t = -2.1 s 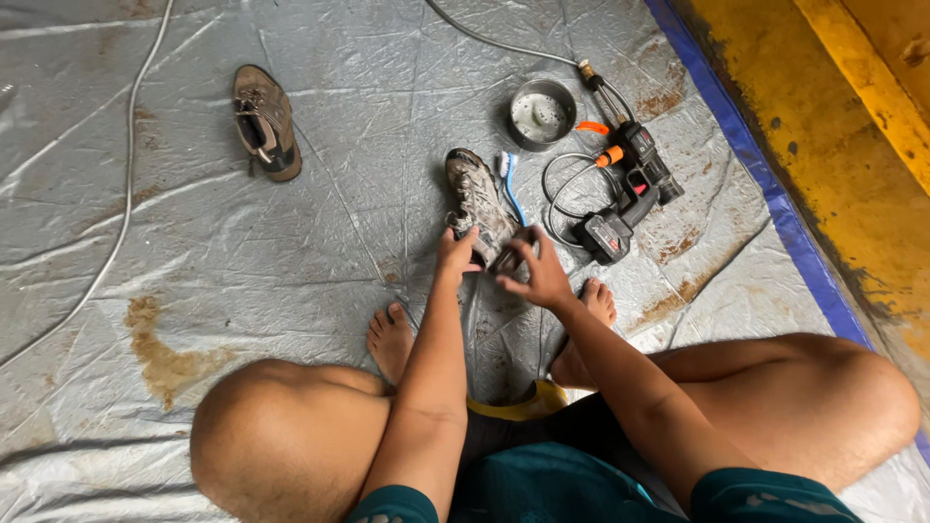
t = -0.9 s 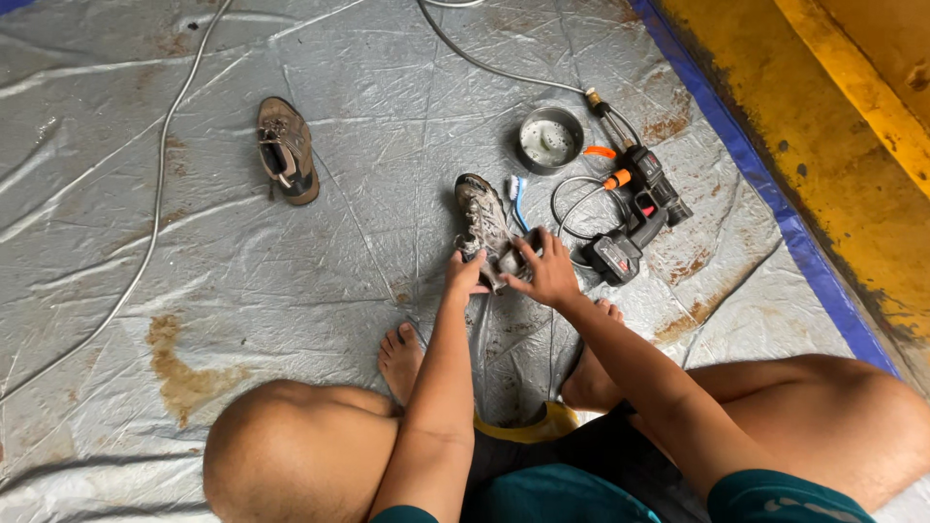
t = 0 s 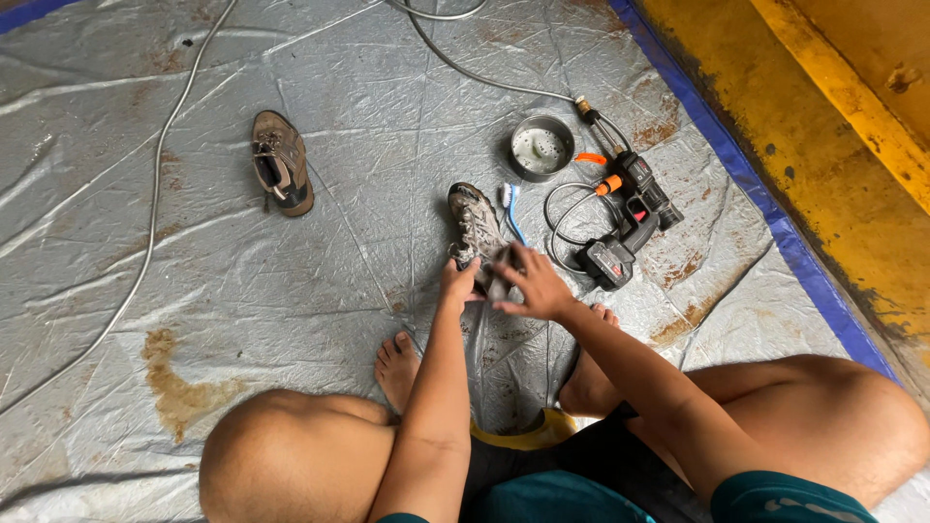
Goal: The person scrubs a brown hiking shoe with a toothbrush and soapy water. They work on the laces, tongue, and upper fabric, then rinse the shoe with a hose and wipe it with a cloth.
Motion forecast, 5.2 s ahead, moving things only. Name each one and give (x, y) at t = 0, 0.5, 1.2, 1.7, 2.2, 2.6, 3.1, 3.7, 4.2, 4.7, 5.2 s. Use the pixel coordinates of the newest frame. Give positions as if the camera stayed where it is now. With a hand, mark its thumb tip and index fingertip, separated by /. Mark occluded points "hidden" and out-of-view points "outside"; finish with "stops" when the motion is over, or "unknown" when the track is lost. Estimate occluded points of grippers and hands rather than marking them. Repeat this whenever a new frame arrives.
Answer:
soapy brown hiking shoe: (478, 237) (476, 236) (475, 237) (476, 238) (473, 236) (475, 235) (473, 236) (475, 238) (484, 254) (477, 262) (474, 253)
dark scrub brush: (506, 276) (500, 274) (489, 271) (510, 239) (483, 260) (484, 248) (477, 243) (499, 262) (501, 272) (525, 230) (526, 230)
left hand: (476, 256)/(461, 259) (475, 257)/(461, 260) (475, 258)/(465, 261) (459, 249)/(465, 258) (460, 249)/(463, 255) (463, 251)/(470, 257) (458, 252)/(470, 262) (456, 250)/(460, 263) (484, 277)/(465, 257) (462, 274)/(440, 251) (443, 256)/(429, 233)
right hand: (490, 304)/(494, 259) (491, 310)/(487, 267) (479, 301)/(475, 257) (481, 272)/(490, 232) (472, 286)/(472, 242) (470, 278)/(468, 233) (469, 272)/(468, 226) (490, 297)/(485, 255) (497, 303)/(492, 258) (488, 266)/(504, 226) (501, 261)/(514, 221)

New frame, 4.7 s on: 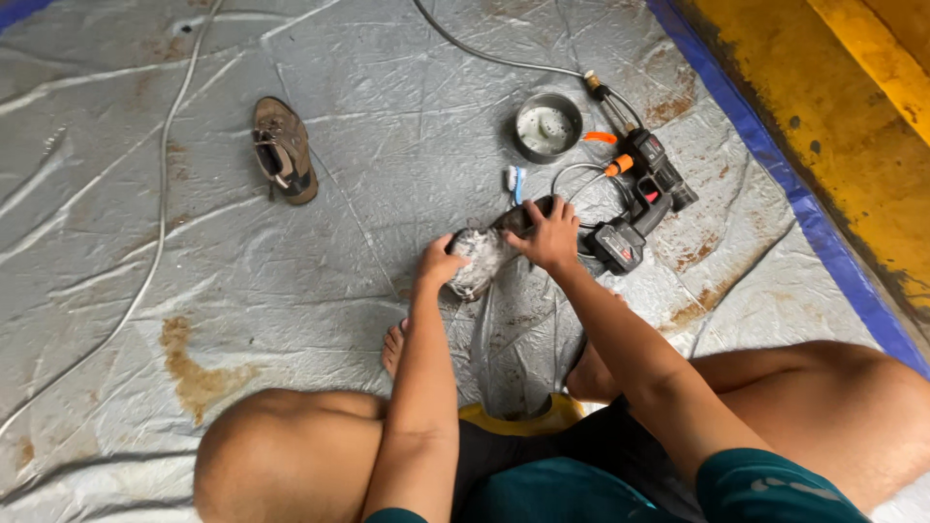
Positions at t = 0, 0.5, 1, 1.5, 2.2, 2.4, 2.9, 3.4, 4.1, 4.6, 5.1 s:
soapy brown hiking shoe: (487, 248) (483, 239) (477, 245) (483, 235) (481, 254) (476, 287) (491, 323) (490, 258) (488, 251) (482, 249) (484, 239)
dark scrub brush: (535, 215) (535, 215) (519, 235) (552, 223) (529, 218) (534, 225) (545, 241) (527, 215) (514, 255) (524, 246) (528, 237)
left hand: (471, 261)/(449, 237) (452, 243)/(437, 220) (454, 246)/(442, 220) (459, 251)/(457, 226) (470, 282)/(457, 266) (470, 315)/(454, 298) (484, 349)/(466, 336) (476, 271)/(467, 252) (484, 265)/(472, 238) (473, 261)/(466, 249) (477, 250)/(466, 241)
right hand: (497, 253)/(513, 211) (510, 247)/(524, 205) (510, 263)/(509, 217) (556, 190)/(551, 211) (528, 218)/(532, 213) (527, 234)/(544, 215) (540, 254)/(555, 237) (515, 226)/(532, 218) (508, 257)/(523, 236) (520, 260)/(526, 234) (518, 255)/(527, 229)

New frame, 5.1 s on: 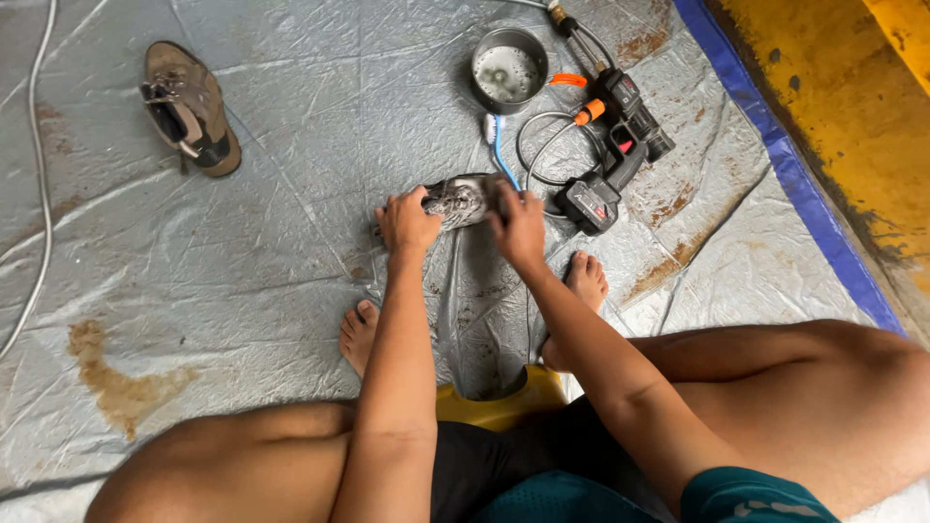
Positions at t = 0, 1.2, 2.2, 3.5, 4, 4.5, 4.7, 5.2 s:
soapy brown hiking shoe: (449, 203) (454, 208) (452, 203) (458, 220) stops
dark scrub brush: (498, 199) (508, 191) (492, 167) (458, 160) (454, 160) (458, 156) (441, 182) (438, 181)
left hand: (442, 216)/(429, 207) (446, 223)/(431, 211) (461, 216)/(434, 221) (453, 178)/(437, 144) (455, 185)/(439, 145) (418, 166)/(429, 142) stops
right hand: (488, 220)/(497, 190) (496, 193)/(514, 174) (492, 177)/(496, 158) (451, 157)/(449, 130) (429, 193)/(435, 150) (437, 197)/(434, 154) (429, 220)/(415, 183) (427, 221)/(414, 170)

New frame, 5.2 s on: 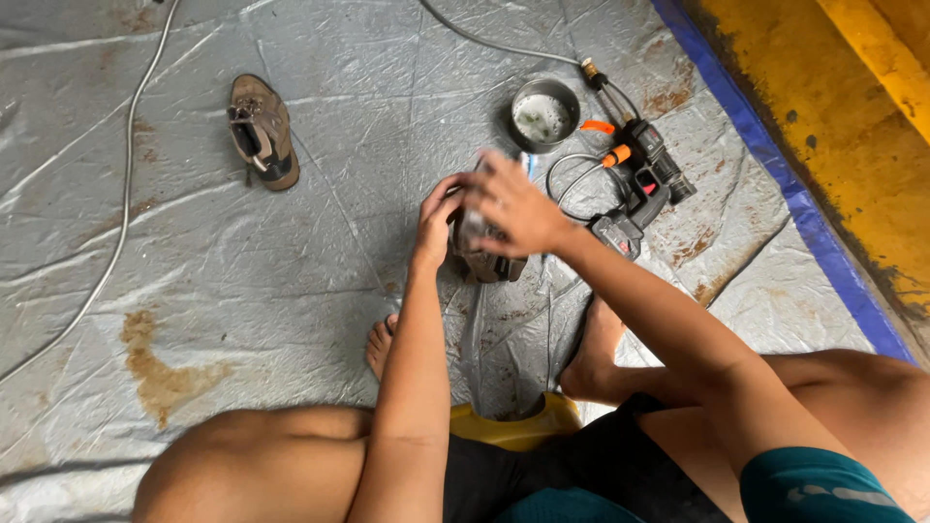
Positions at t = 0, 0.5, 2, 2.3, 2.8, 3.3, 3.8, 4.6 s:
dark scrub brush: (477, 206) (485, 190) (472, 220) (470, 220) (487, 192) (475, 212) (476, 217) (470, 226)
right hand: (463, 242)/(456, 194) (466, 240)/(467, 192) (460, 258)/(451, 220) (461, 254)/(451, 219) (463, 234)/(465, 187) (466, 247)/(458, 207) stops

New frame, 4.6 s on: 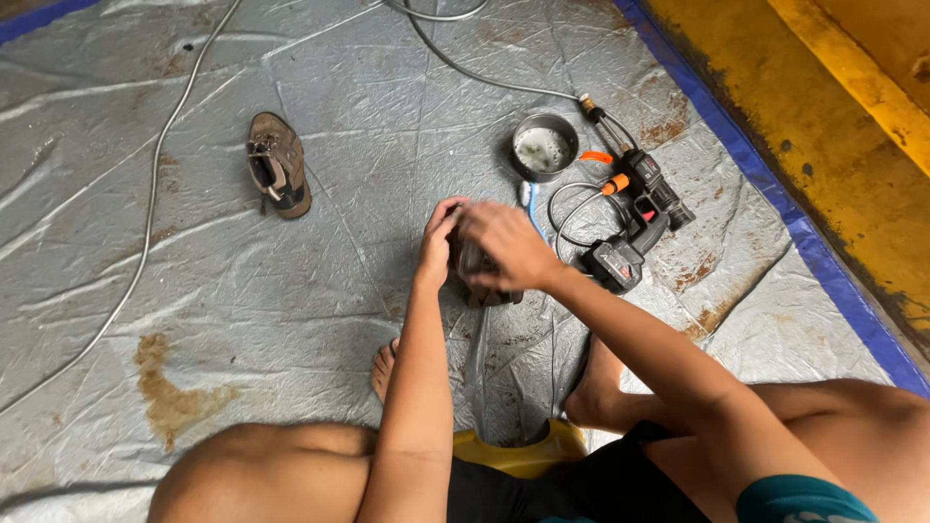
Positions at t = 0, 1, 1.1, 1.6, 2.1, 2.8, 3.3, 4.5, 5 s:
soapy brown hiking shoe: (480, 267) (476, 260) (477, 260) (462, 244) (453, 244) (451, 242) (454, 242) (452, 238) (459, 227)
left hand: (462, 207)/(469, 195) (458, 210)/(466, 198) (457, 209)/(465, 197) (445, 206)/(452, 193) (434, 212)/(443, 203) (439, 202)/(438, 202) (442, 190)/(443, 190) (431, 195)/(436, 198) (437, 193)/(433, 198)
right hand: (473, 275)/(462, 226) (470, 274)/(469, 217) (466, 275)/(469, 217) (467, 296)/(470, 237) (460, 285)/(460, 224) (452, 258)/(460, 212) (469, 280)/(447, 239) (453, 279)/(469, 230) (462, 243)/(479, 245)

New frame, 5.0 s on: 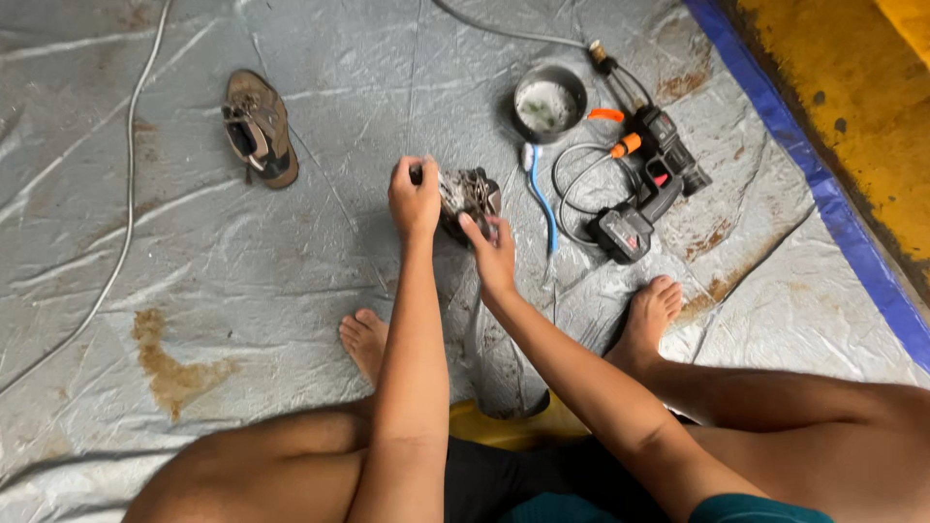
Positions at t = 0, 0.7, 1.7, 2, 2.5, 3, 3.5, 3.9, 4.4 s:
soapy brown hiking shoe: (456, 198) (457, 203) (459, 212) (459, 211) (456, 212) (454, 208) (449, 207) (447, 204) (434, 202)
dark scrub brush: (482, 228) (485, 224) (487, 214) (488, 212) (483, 203) (491, 204) (480, 220) (475, 235) (467, 232)
left hand: (431, 161)/(427, 167) (434, 170)/(423, 172) (445, 176)/(434, 177) (444, 177)/(434, 179) (440, 179)/(431, 181) (433, 179)/(425, 180) (427, 180)/(421, 180) (418, 176)/(411, 181) (391, 180)/(388, 188)
right hand: (460, 215)/(478, 216) (462, 212)/(479, 209) (469, 210)/(493, 194) (466, 212)/(493, 194) (463, 209)/(488, 182) (465, 213)/(490, 184) (459, 216)/(478, 201) (452, 234)/(470, 213) (446, 236)/(467, 216)

